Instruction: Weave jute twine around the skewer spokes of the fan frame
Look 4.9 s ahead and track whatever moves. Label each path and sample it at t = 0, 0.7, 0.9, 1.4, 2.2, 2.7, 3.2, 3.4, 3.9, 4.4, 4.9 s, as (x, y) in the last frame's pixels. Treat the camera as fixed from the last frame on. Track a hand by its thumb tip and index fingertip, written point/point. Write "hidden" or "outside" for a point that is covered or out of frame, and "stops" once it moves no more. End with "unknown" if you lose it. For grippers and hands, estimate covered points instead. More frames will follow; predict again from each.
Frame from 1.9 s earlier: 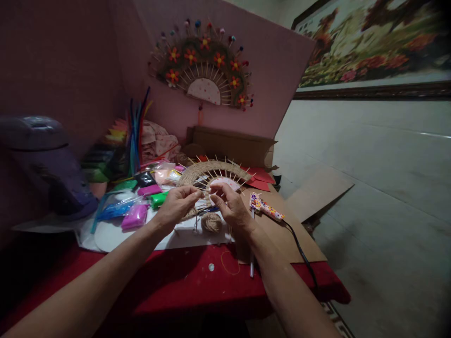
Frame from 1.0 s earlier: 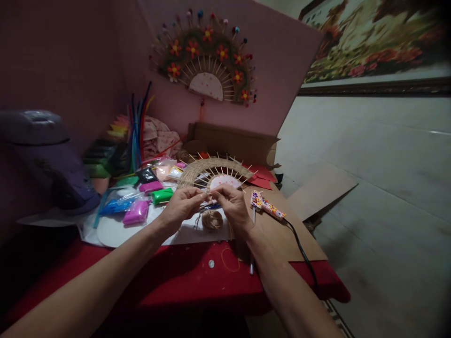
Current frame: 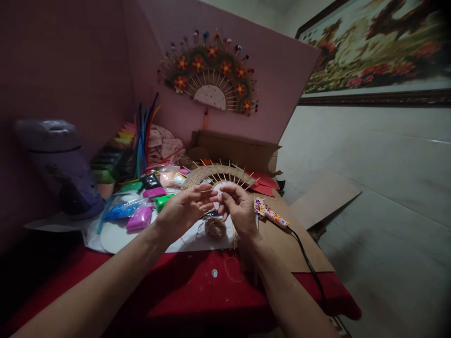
strand of jute twine: (218, 195) (212, 203) (212, 197) (219, 199) (219, 198) (210, 197) (211, 199) (210, 198) (212, 200) (213, 203) (213, 203)
left hand: (204, 198)/(212, 188) (196, 180)/(205, 187) (210, 196)/(210, 194) (217, 204)/(217, 196) (240, 283)/(241, 288) (210, 196)/(209, 189) (209, 197)/(210, 200) (209, 196)/(209, 200) (214, 197)/(209, 206) (216, 204)/(212, 202) (216, 207)/(211, 207)
right hand: (222, 192)/(222, 191) (212, 203)/(213, 209) (218, 196)/(221, 209) (224, 191)/(225, 211) (219, 193)/(219, 193) (215, 199)/(216, 205) (215, 198)/(214, 208) (214, 200)/(214, 206) stops

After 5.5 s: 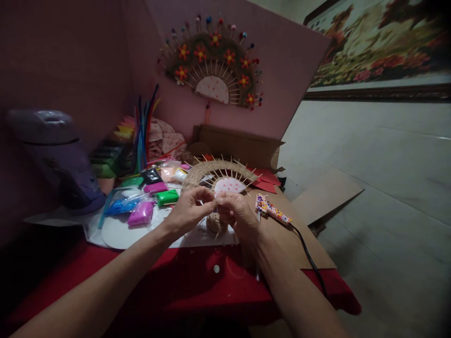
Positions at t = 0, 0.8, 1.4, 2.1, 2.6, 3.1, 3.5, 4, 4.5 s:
strand of jute twine: (216, 200) (215, 201) (216, 196) (235, 213) (234, 212) (233, 215) (236, 211) (236, 209) (236, 213)
left hand: (218, 204)/(215, 204) (218, 199)/(212, 208) (186, 177)/(187, 176) (171, 186)/(173, 179) (180, 180)/(177, 175) (188, 193)/(189, 185) (195, 190)/(193, 183) (182, 160)/(200, 171) (211, 193)/(213, 189)
right hand: (217, 201)/(223, 204) (218, 204)/(223, 208) (218, 195)/(222, 201) (232, 191)/(234, 197) (233, 189)/(237, 191) (231, 190)/(237, 192) (237, 186)/(242, 188) (241, 185)/(245, 184) (237, 183)/(240, 185)

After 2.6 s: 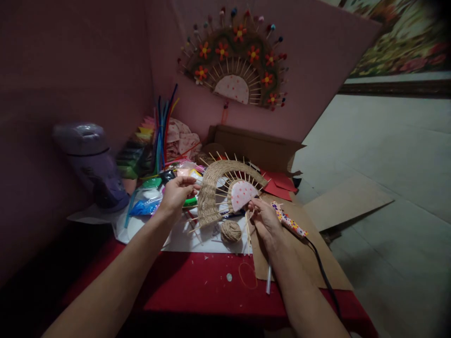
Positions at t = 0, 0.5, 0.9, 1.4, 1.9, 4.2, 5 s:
twine-woven skewer fan frame: (228, 188) (233, 192) (240, 187) (241, 186) (233, 188) (227, 175) (211, 163)
strand of jute twine: (248, 221) (248, 223) (251, 220) (252, 218) (252, 225) hidden (267, 195)
left hand: (198, 188)/(195, 182) (205, 200)/(206, 191) (212, 199)/(210, 190) (204, 174)/(219, 182) (229, 205)/(230, 200) (206, 168)/(212, 165) (195, 167)/(196, 162)
right hand: (249, 198)/(253, 199) (247, 198)/(252, 200) (254, 195)/(258, 197) (258, 194)/(262, 193) (255, 195)/(258, 196) unknown

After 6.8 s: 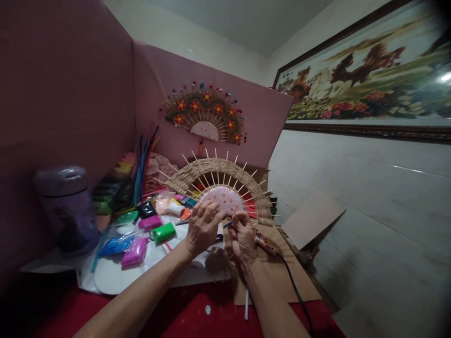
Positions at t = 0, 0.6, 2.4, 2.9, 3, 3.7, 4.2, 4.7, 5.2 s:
twine-woven skewer fan frame: (218, 185) (217, 187) (210, 198) (211, 197) (211, 193) stops
strand of jute twine: (231, 223) (233, 223) (227, 216) (223, 218) (221, 216) (206, 209) stops
left hand: (220, 216)/(225, 212) (207, 204)/(208, 204) (211, 211)/(211, 203) (210, 212)/(210, 202) (209, 211)/(209, 202) (210, 213)/(210, 208) (210, 213)/(210, 206) stops
right hand: (231, 216)/(235, 219) (233, 217)/(237, 219) (234, 215)/(232, 217) (227, 216)/(226, 217) (223, 214)/(223, 216) (209, 211)/(208, 212) (209, 208)/(208, 210) stops

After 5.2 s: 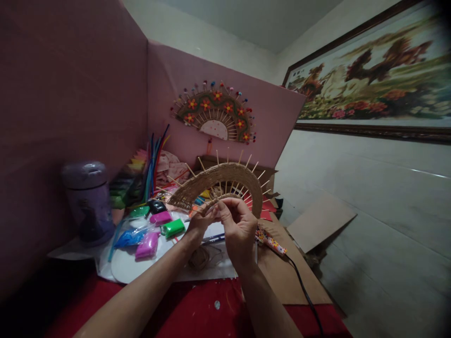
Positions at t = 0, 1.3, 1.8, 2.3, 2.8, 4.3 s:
twine-woven skewer fan frame: (219, 188) (224, 197) (224, 195) (224, 195) (224, 196) (211, 188)
strand of jute twine: (216, 204) (238, 200) (242, 194) (236, 197) (235, 199) (213, 186)
left hand: (221, 209)/(219, 202) (225, 214)/(225, 205) (225, 214)/(226, 206) (224, 214)/(227, 207) (225, 214)/(227, 209) (217, 211)/(214, 201)
right hand: (220, 204)/(218, 206) (244, 199)/(245, 199) (246, 197)/(245, 199) (239, 196)/(237, 197) (240, 196)/(240, 194) (216, 187)/(221, 185)

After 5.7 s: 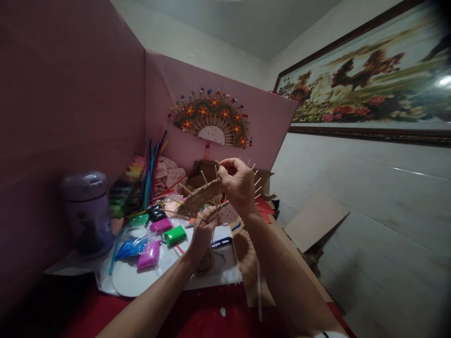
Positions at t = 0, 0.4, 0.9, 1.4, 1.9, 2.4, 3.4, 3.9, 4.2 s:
strand of jute twine: (217, 168) (219, 170) (215, 167) (216, 168) (217, 168) (215, 170) (216, 171) (220, 224) (219, 225)
right hand: (221, 168)/(218, 168) (225, 170)/(220, 168) (223, 172)/(218, 171) (221, 167)/(216, 172) (224, 167)/(215, 168) (219, 166)/(215, 169) (223, 172)/(216, 174) (228, 181)/(222, 181) (226, 183)/(215, 177)

